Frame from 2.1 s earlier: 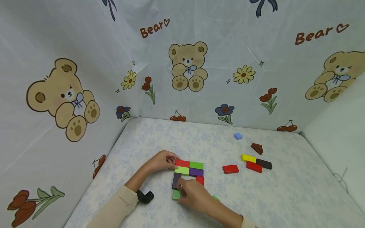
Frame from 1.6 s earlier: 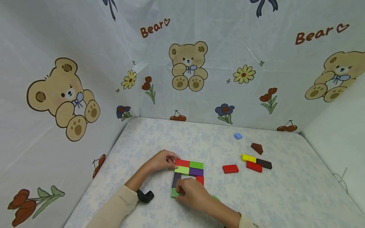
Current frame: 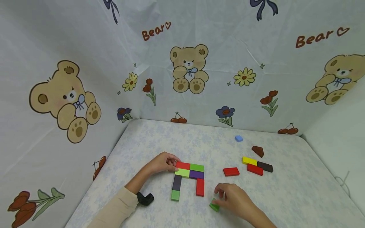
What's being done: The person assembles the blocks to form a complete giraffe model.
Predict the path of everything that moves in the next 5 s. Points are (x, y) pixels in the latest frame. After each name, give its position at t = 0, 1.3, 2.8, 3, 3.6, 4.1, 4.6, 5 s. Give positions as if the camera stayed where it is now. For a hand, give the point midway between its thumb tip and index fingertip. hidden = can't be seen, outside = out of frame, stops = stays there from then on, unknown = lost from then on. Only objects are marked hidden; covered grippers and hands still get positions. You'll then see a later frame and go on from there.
green square block: (215, 205) (204, 202) (200, 200) stops
red rectangular block: (231, 172) (231, 172) (231, 172) (231, 172) (231, 171) (230, 171) (224, 171) (220, 170)
right hand: (216, 201) (208, 206) (209, 196) (220, 183) (236, 175) (234, 176) (227, 173) (224, 173)

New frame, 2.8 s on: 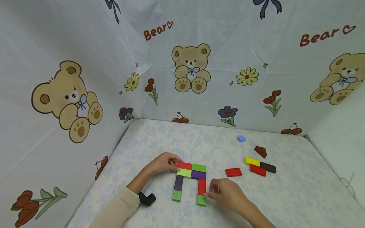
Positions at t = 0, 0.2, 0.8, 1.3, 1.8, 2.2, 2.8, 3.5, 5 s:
red rectangular block: (233, 172) (233, 172) (233, 171) (233, 172) (226, 171) (222, 170) (213, 168) stops
right hand: (211, 197) (222, 183) (238, 176) (236, 177) (229, 174) (226, 174) (217, 172) (215, 171) (254, 161)

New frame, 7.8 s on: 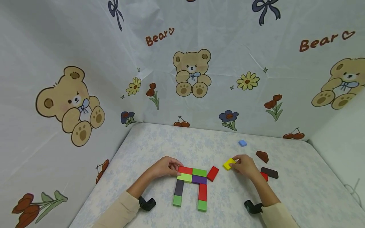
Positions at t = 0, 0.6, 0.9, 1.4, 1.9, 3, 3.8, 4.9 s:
yellow rectangular block: (229, 164) (224, 163) (222, 163) (220, 163) stops
red rectangular block: (264, 176) (264, 176) (264, 176) (264, 176) (264, 176) hidden (258, 175) (251, 179)
right hand: (234, 164) (228, 162) (225, 162) (224, 162) (222, 162) (249, 168) (260, 177) (254, 182)

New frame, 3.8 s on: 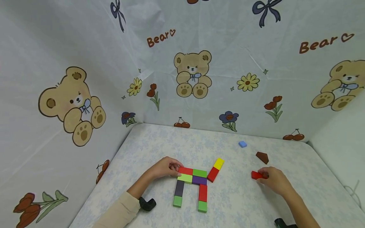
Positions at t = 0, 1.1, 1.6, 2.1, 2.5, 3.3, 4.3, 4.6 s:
red rectangular block: (258, 175) (251, 180) (242, 170) (236, 161) (231, 155) (228, 154) stops
right hand: (260, 178) (254, 183) (246, 174) (240, 164) (235, 158) (232, 155) stops

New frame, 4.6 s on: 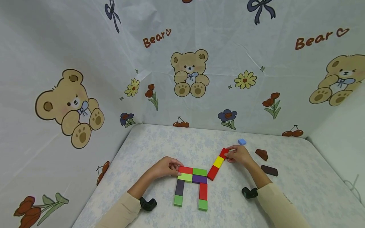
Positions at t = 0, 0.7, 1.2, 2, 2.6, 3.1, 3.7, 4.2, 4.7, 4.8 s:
dark brown rectangular block: (269, 170) (269, 170) (269, 170) (269, 170) (269, 170) (269, 171) (263, 167) stops
right hand: (229, 153) (228, 153) (228, 153) (241, 153) (271, 156) (279, 170) (271, 164) (266, 166) (265, 170) (265, 170)

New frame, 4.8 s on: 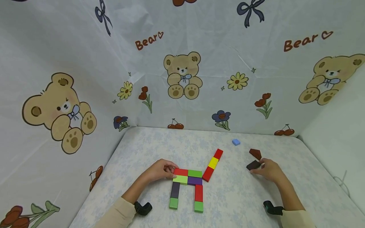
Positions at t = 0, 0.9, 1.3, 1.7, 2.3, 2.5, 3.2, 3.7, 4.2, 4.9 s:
dark brown rectangular block: (254, 165) (242, 159) (236, 153) (232, 148) (228, 145) (228, 145) (226, 146) (224, 146) stops
right hand: (259, 169) (246, 162) (241, 156) (237, 151) (232, 147) (232, 147) (231, 145) (229, 146) (227, 146) (238, 139)

